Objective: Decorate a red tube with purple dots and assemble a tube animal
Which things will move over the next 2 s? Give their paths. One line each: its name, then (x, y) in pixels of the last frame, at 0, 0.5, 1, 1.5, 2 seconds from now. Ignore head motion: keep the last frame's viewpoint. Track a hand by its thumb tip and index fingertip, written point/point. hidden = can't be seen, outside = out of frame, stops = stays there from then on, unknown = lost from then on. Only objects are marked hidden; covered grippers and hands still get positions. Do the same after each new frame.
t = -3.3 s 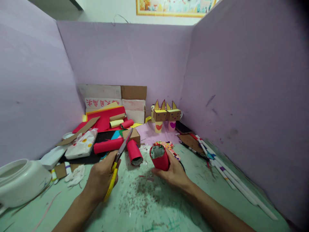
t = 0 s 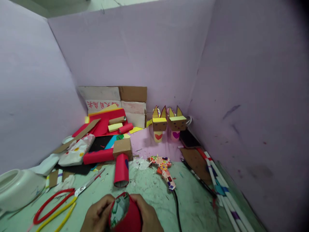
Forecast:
short red paper-covered tube: (125, 214) (129, 212) (98, 207) (84, 185) (90, 180)
right hand: outside/(121, 201) outside/(124, 200) outside/(94, 192) (116, 182)/(126, 165) (112, 164)/(120, 164)

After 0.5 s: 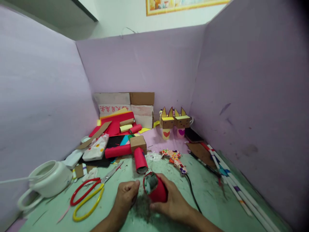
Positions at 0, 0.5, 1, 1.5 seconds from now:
short red paper-covered tube: (155, 188) (133, 181) (116, 168) (118, 166)
left hand: (140, 180)/(135, 198) (134, 193)/(137, 170) (123, 173)/(123, 165) (123, 164)/(122, 160)
right hand: (149, 208)/(148, 180) (121, 203)/(127, 171) (143, 163)/(147, 153) (132, 155)/(138, 155)

